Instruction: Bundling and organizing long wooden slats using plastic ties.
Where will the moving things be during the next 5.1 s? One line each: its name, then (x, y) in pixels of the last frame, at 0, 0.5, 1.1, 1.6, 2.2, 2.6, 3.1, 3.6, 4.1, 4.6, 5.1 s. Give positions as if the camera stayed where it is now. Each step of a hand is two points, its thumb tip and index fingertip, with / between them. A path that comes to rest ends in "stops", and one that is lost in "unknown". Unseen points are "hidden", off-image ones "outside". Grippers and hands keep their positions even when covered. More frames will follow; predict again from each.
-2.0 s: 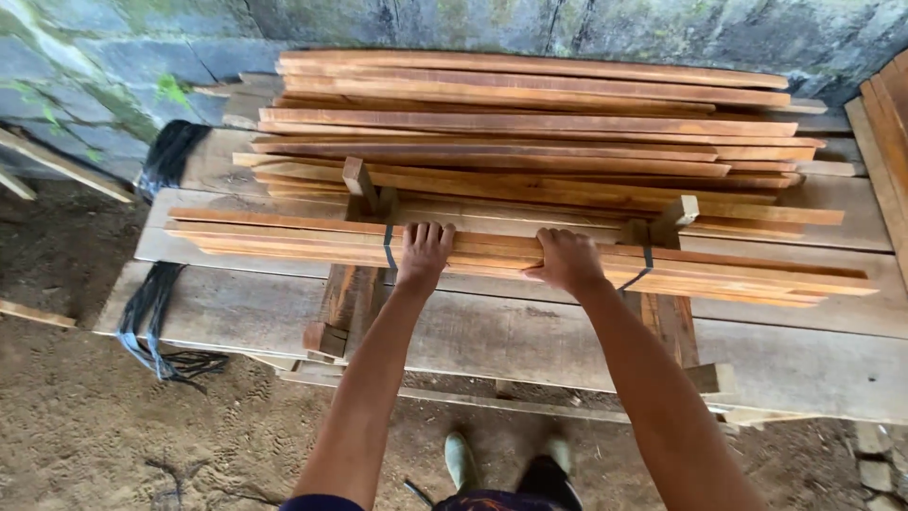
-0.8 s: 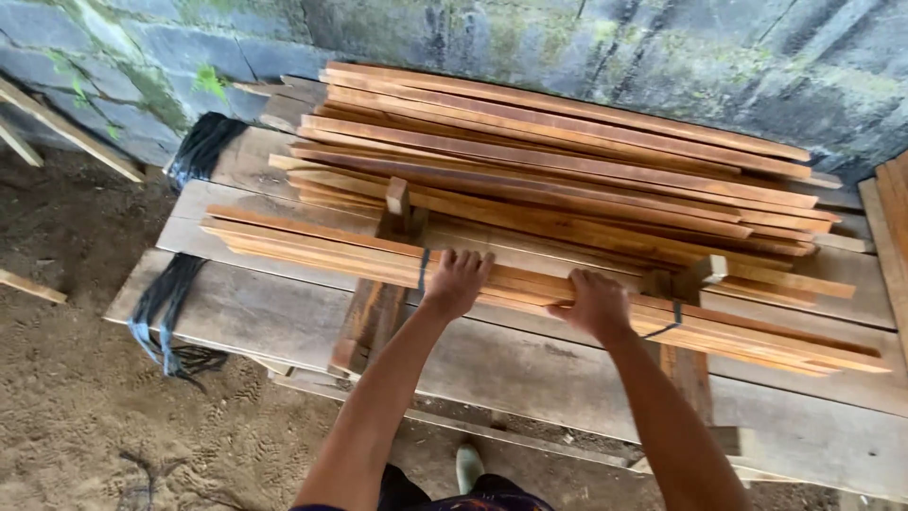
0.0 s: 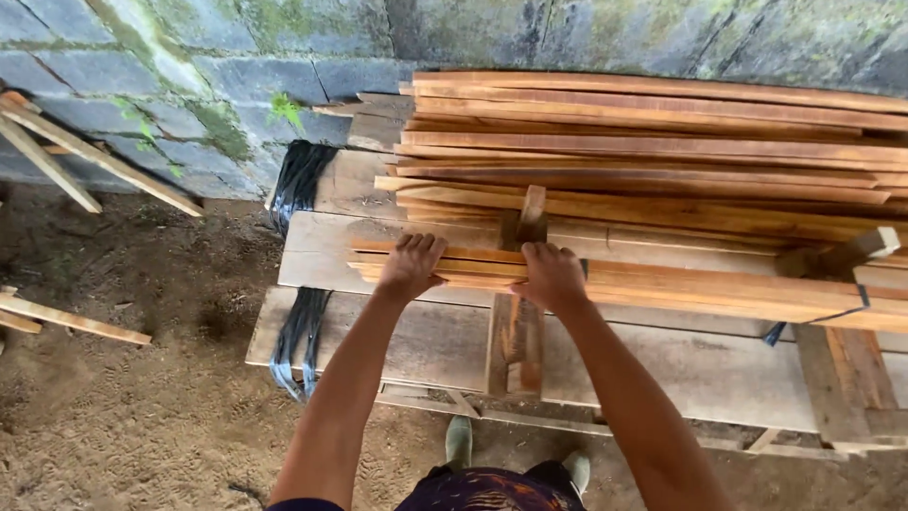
tied bundle of wooden slats: (684, 291) (689, 295) (690, 294) (692, 295) (695, 294) (686, 295) (688, 294) (686, 294) (708, 302) (718, 296) (697, 288)
left hand: (438, 285)/(440, 248) (445, 288)/(449, 245) (405, 266)/(380, 228) (364, 241)/(386, 245) (372, 240)/(385, 246) (354, 237)/(366, 242) (329, 257)/(345, 259) (361, 238)/(367, 235) (443, 248)/(431, 253) (606, 302)/(586, 268) (635, 304)/(658, 254)
right hand: (516, 293)/(529, 254) (520, 294)/(537, 259) (486, 288)/(517, 259) (446, 286)/(476, 254) (446, 283)/(479, 253) (442, 283)/(474, 255) (445, 284)/(476, 253) (445, 283)/(475, 253) (490, 295)/(494, 259) (653, 306)/(657, 275) (739, 310)/(748, 278)

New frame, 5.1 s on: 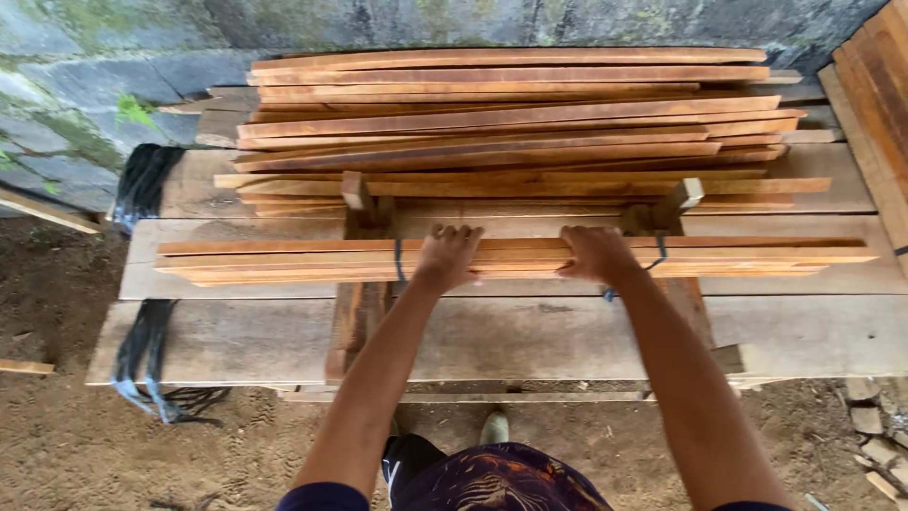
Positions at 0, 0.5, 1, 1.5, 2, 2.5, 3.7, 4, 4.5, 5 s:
tied bundle of wooden slats: (522, 258) (522, 260) (524, 281) (526, 288) (521, 276) (512, 258) (509, 258) (512, 256) (525, 240) (529, 206)
left hand: (470, 280)/(480, 229) (472, 280)/(470, 243) (468, 302)/(466, 269) (473, 301)/(472, 262) (471, 291)/(481, 240) (475, 297)/(463, 246) (418, 277)/(451, 247) (417, 277)/(452, 243) (418, 252)/(446, 223) (429, 196)/(436, 198)
right hand: (561, 275)/(569, 243) (564, 275)/(562, 245) (565, 298)/(563, 270) (556, 300)/(567, 269) (543, 280)/(559, 242) (538, 306)/(553, 248) (601, 291)/(590, 242) (603, 264)/(588, 239) (622, 259)/(615, 232) (630, 208)/(624, 183)

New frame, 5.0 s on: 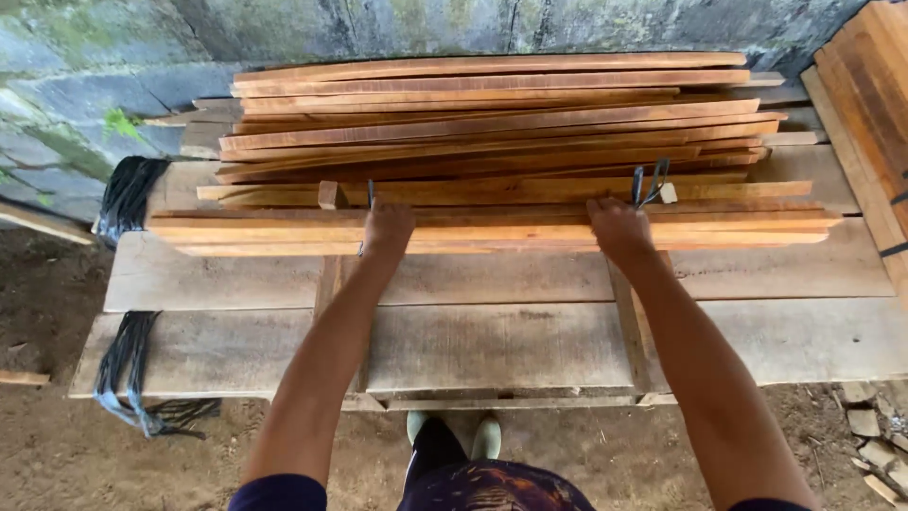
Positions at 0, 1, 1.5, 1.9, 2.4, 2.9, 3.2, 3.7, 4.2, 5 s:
tied bundle of wooden slats: (497, 231) (494, 227) (491, 229) (491, 225) (491, 225) (500, 302) (498, 309) (501, 290) (501, 291) (497, 276)
left hand: (393, 224)/(400, 225) (479, 239)/(450, 217) (475, 246)/(452, 220) (475, 242)/(460, 211) (481, 240)/(460, 207) (482, 320)/(459, 285) (480, 321)/(458, 289) (472, 283)/(467, 259) (469, 292)/(462, 260) (468, 283)/(458, 251)
right hand: (599, 232)/(592, 206) (495, 244)/(516, 219) (494, 240)/(520, 216) (498, 240)/(522, 209) (500, 240)/(529, 217) (506, 319)/(539, 294) (507, 322)/(536, 294) (509, 290)/(527, 253) (507, 299)/(525, 262) (504, 283)/(517, 243)

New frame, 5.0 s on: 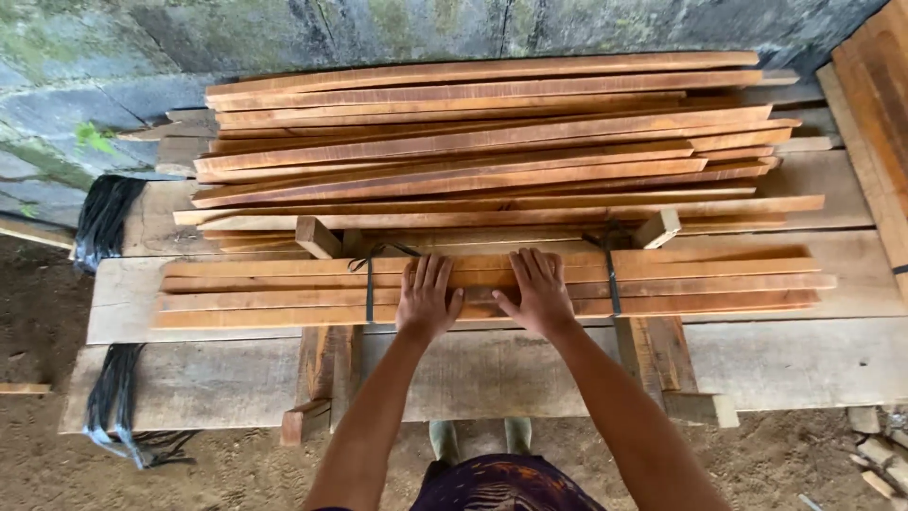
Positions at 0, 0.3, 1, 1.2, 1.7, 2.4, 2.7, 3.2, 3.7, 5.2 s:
tied bundle of wooden slats: (490, 287) (491, 290) (473, 327) (480, 341) (550, 401) outside outside outside outside outside
left hand: (459, 293)/(449, 259) (459, 289)/(451, 257) (424, 322)/(430, 329) (424, 329)/(434, 332) (417, 332)/(424, 316) (472, 286)/(482, 275) (573, 281)/(574, 265) (846, 191)/(815, 192) (882, 202)/(840, 204) outside
right hand: (496, 295)/(511, 253) (496, 293)/(513, 252) (518, 293)/(546, 292) (515, 312)/(545, 301) (569, 293)/(609, 270) (610, 280)/(666, 265) (745, 274)/(783, 280) outside outside outside

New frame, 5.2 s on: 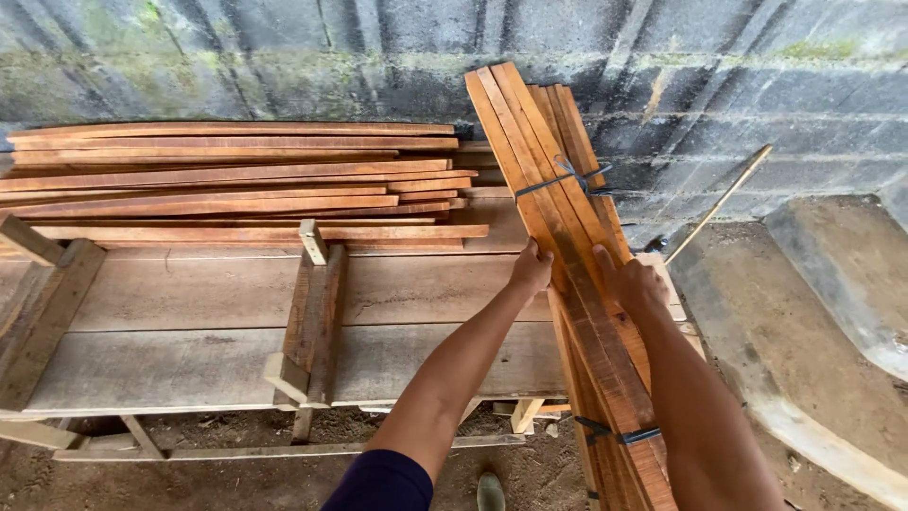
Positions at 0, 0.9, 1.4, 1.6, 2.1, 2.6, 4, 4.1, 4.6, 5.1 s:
tied bundle of wooden slats: (585, 284) (599, 280) (597, 275) (596, 275) (599, 274) (601, 275) (478, 276) stops
left hand: (559, 255)/(540, 240) (557, 290)/(554, 248) (563, 284)/(565, 247) (565, 282)/(564, 249) (577, 276)/(579, 239) (575, 280)/(565, 243) (196, 315)/(194, 274) (158, 318)/(155, 278) (35, 284)/(24, 251) (31, 221)/(30, 196)
right hand: (598, 249)/(631, 275) (551, 276)/(591, 230) (558, 270)/(592, 230) (555, 265)/(591, 230) (569, 264)/(601, 228) (571, 265)/(596, 228) (243, 273)/(254, 242) (207, 274)/(218, 244) (120, 212)/(141, 194) (176, 192)/(193, 185)

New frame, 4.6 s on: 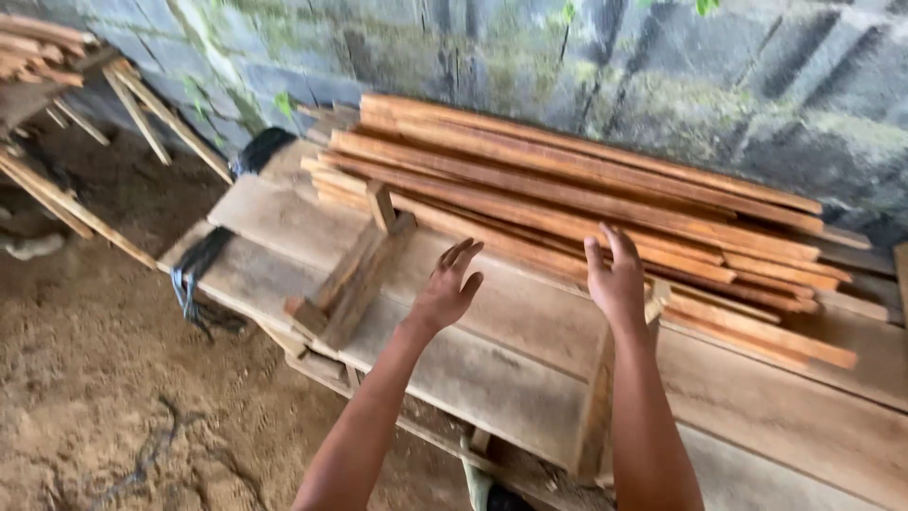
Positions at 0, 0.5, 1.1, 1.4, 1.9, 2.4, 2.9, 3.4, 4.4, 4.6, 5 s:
long orange wooden slat: (575, 145) (575, 145) (575, 145) (575, 145) (575, 145) (560, 129) (561, 117) (556, 111) (556, 111) (556, 111) (556, 138)
long pinkish wooden slat with saw marks: (570, 162) (570, 162) (570, 162) (570, 162) (570, 162) (570, 162) (563, 158) (556, 155) (550, 175) (549, 171) (548, 180)
left hand: (479, 278)/(484, 246) (462, 208)/(466, 185) (475, 200)/(482, 184) (479, 188)/(486, 174) (502, 136)/(508, 121) (519, 144)/(511, 124) (514, 142)/(513, 135) (518, 151)/(513, 133) (521, 160)/(501, 169) (511, 157)/(513, 153) (502, 166)/(502, 167)
right hand: (589, 243)/(599, 227) (587, 220)/(596, 215) (584, 228)/(594, 222) (587, 219)/(598, 209) (617, 166)/(628, 153) (613, 156)/(629, 160) (610, 160)/(625, 162) (589, 168)/(616, 159) (591, 158)/(611, 184) (595, 163)/(610, 170) (591, 179)/(610, 196)

